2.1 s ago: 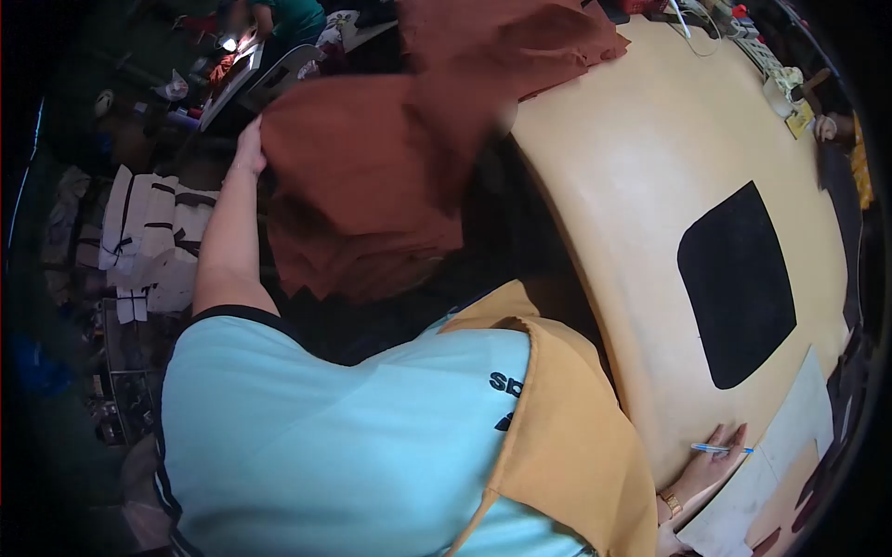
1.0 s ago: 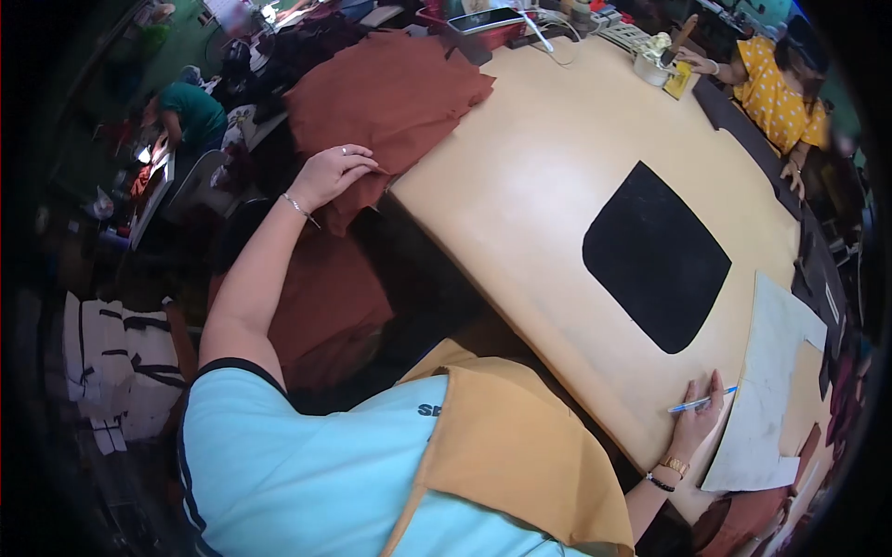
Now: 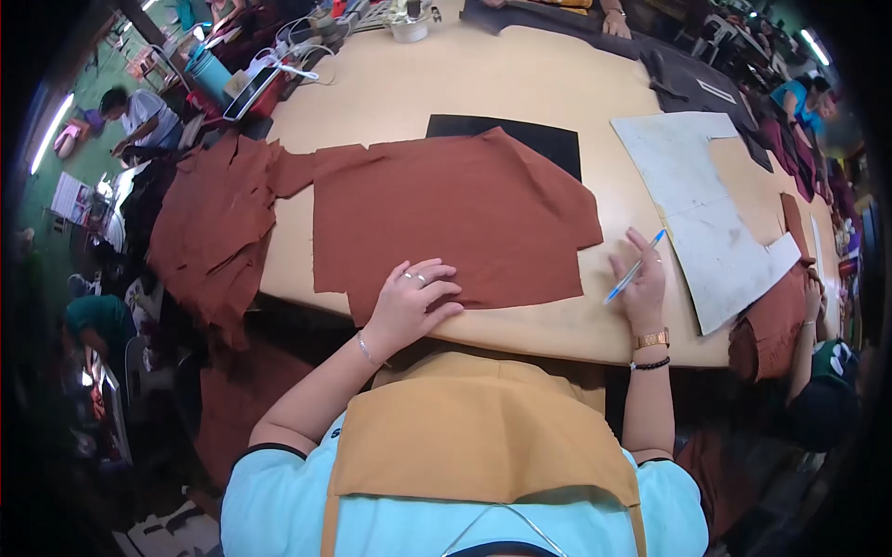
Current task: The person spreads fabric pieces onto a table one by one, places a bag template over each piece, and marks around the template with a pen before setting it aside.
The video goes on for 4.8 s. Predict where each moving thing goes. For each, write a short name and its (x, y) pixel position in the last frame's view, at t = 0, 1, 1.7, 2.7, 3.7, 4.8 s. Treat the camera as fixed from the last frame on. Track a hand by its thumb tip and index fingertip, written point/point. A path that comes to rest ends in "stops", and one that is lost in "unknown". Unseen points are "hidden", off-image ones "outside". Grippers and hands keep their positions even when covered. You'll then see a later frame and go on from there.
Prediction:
rust-brown fabric piece: (446, 223) (503, 274) outside (531, 187) (520, 231) (510, 306)
pale gray bag template: (697, 223) (697, 223) (697, 223) (697, 223) (707, 226) (596, 119)
blue ballpoint pen: (634, 267) (750, 345) (718, 14) (634, 277) (754, 316) (801, 167)
left hand: (459, 311)/(454, 286) (311, 220)/(321, 203) outside (428, 235)/(439, 226) (414, 289)/(405, 279) (446, 174)/(476, 182)
right hand: (613, 261)/(631, 234) (684, 340)/(698, 311) outside (624, 276)/(623, 258) (748, 291)/(747, 289) (764, 117)/(740, 92)

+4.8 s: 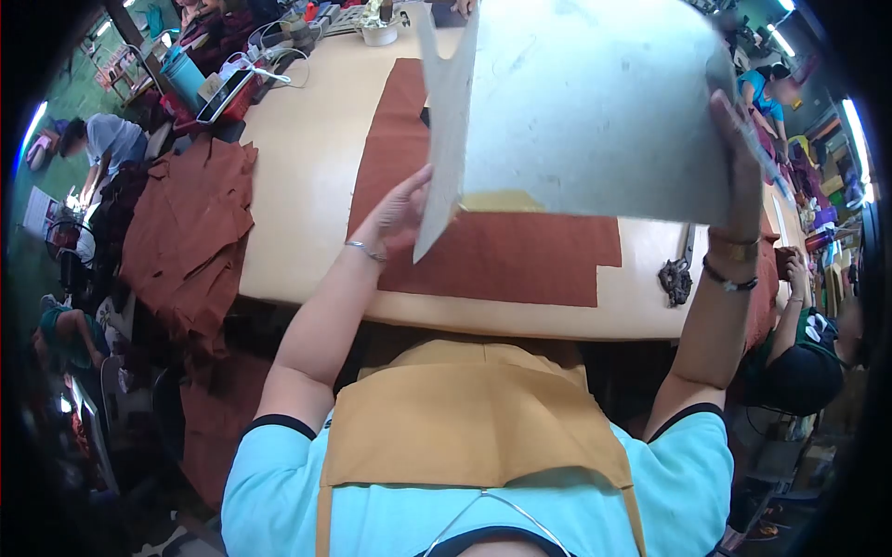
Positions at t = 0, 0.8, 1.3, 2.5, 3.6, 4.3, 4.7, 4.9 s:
pale gray bag template: (564, 111) (502, 204) (501, 205) (486, 206) (502, 208) stops
blue ballpoint pen: (753, 139) (631, 247) (628, 242) (638, 253) (644, 252) stops
left hand: (428, 164)/(453, 173) (381, 212)/(359, 186) (381, 210)/(360, 184) (367, 207)/(360, 188) (365, 207)/(357, 185) (470, 160)/(469, 137) (480, 165)/(478, 139) (479, 167)/(478, 140)
right hand: (716, 100)/(696, 81) (604, 239)/(619, 223) (601, 236)/(613, 223) (615, 239)/(623, 226) (624, 233)/(628, 225) (637, 226)/(632, 226) stops

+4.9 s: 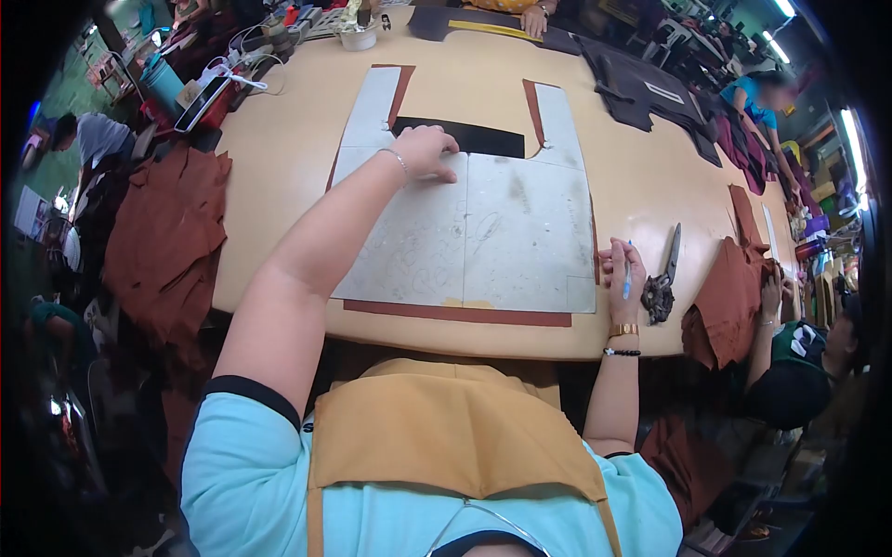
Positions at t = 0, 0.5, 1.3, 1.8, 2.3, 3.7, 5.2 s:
blue ballpoint pen: (627, 270) (641, 270) (503, 148) (505, 155) (504, 153) (424, 114) (591, 154)
left hand: (450, 180)/(450, 152) (452, 179)/(449, 161) (460, 199)/(446, 169) (451, 199)/(440, 165) (447, 203)/(433, 167) (444, 206)/(412, 158) (445, 205)/(420, 153)
right hand: (617, 243)/(611, 242) (652, 247)/(625, 238) (477, 144)/(478, 145) (478, 151)/(481, 154) (478, 149)/(480, 150) (401, 124)/(405, 125) (571, 142)/(567, 145)

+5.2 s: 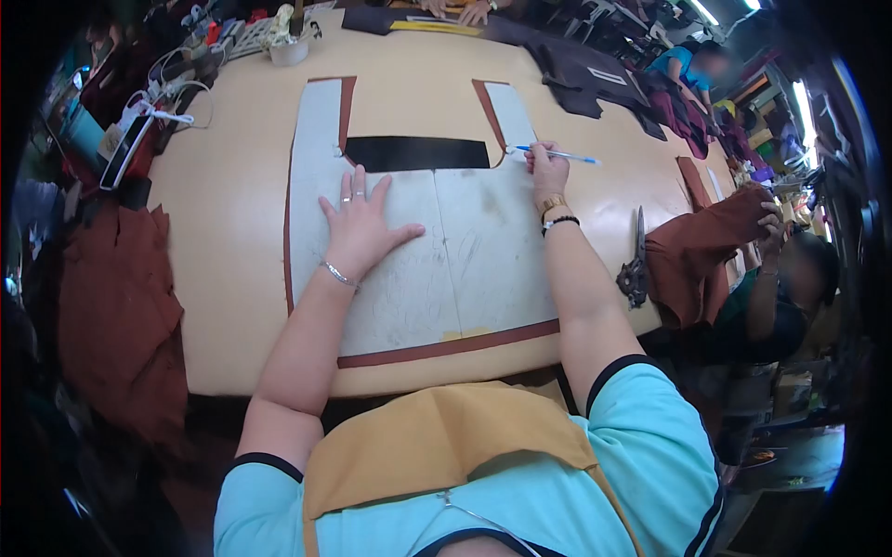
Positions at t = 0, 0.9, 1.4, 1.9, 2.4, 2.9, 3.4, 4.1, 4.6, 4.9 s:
rust-brown fabric piece: (449, 345) (449, 345) (449, 345) (408, 257) (141, 525) outside stops
rust-brown fabric piece: (123, 313) (123, 313) (123, 313) (123, 313) (123, 313) (123, 313) (115, 313) (349, 210) (374, 242) (405, 264)
pale gray bag template: (443, 248) (441, 250) (637, 216) (624, 229) stops
blue ballpoint pen: (555, 153) (601, 260) (698, 300) (580, 263) (539, 271) (540, 270) (541, 272) (571, 262) (498, 324) (497, 328)
left hand: (421, 232)/(382, 178) (352, 270)/(303, 228) (324, 249)/(274, 229) (275, 212)/(276, 200) unknown
right hand: (533, 143)/(528, 146) (575, 244)/(565, 235) (691, 267)/(689, 253) (564, 254)/(576, 226) (520, 268)/(521, 248) (520, 270)/(521, 248) (523, 270)/(527, 252) (560, 247)/(561, 234) (474, 330)/(475, 305) (490, 320)/(481, 312)

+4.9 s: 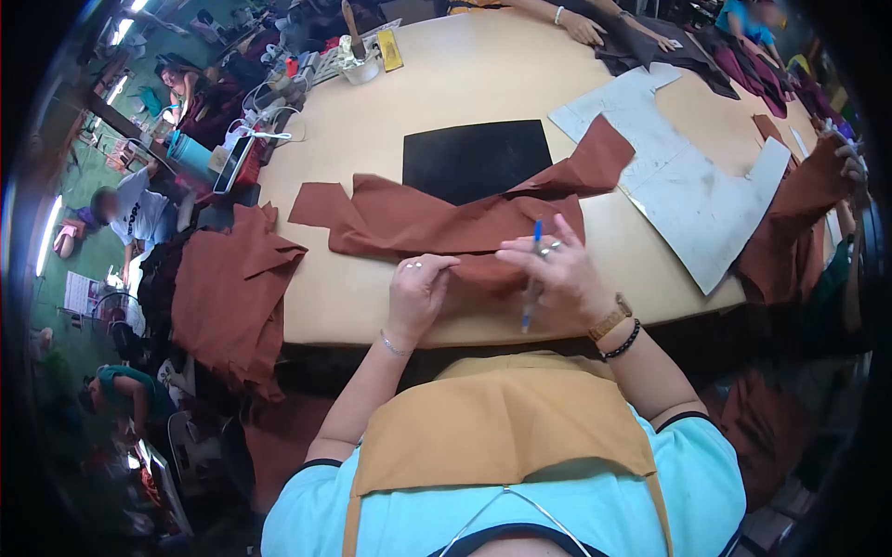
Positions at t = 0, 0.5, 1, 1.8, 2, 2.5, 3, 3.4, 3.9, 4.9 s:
rust-brown fabric piece: (467, 230) (485, 260) (504, 268) outside outside (500, 182) (501, 229) (501, 231) (502, 236) (511, 317)
pale gray bag template: (666, 181) (666, 181) (666, 181) (666, 181) (666, 181) (666, 181) (666, 181) (690, 182) (744, 136) (499, 105)
blue ballpoint pen: (532, 276) (593, 268) (646, 245) outside (663, 26) (626, 243) (717, 260) (749, 253) hidden hidden
left hand: (447, 271)/(454, 263) (424, 277)/(429, 254) (449, 311)/(451, 300) outside (312, 21)/(316, 7) (407, 260)/(415, 247) (398, 313)/(405, 299) (404, 315)/(408, 304) (419, 325)/(403, 316) (387, 232)/(395, 237)
right hand: (528, 269)/(513, 259) (559, 254)/(551, 236) (615, 219)/(607, 202) outside outside (616, 238)/(608, 226) (696, 250)/(712, 238) (740, 237)/(737, 237) (819, 144)/(820, 134) outside

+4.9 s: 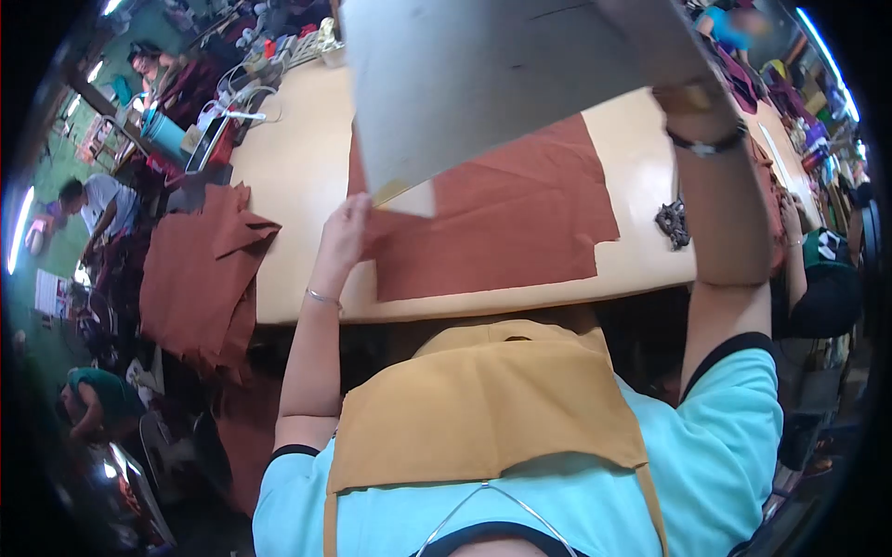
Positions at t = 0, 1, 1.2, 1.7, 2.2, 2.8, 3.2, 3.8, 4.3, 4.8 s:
pale gray bag template: (488, 77) (483, 190) (484, 188) (487, 187) (492, 189) (483, 193) (445, 199) (444, 198) (446, 200) (488, 195)
left hand: (366, 203)/(373, 210) (365, 231)/(353, 222) (364, 233)/(350, 222) (366, 233)/(350, 216) (360, 231)/(349, 212) (361, 230)/(350, 213) (359, 231)/(349, 213) (342, 266)/(343, 225) (349, 246)/(349, 226) (345, 241)/(345, 223)
right hand: outside (592, 206)/(608, 188) (591, 206)/(608, 187) (591, 203)/(605, 186) (605, 206)/(609, 196) (606, 207)/(610, 198) (606, 207)/(610, 196) (606, 207)/(610, 196) (606, 207)/(610, 196) (616, 193)/(616, 192)

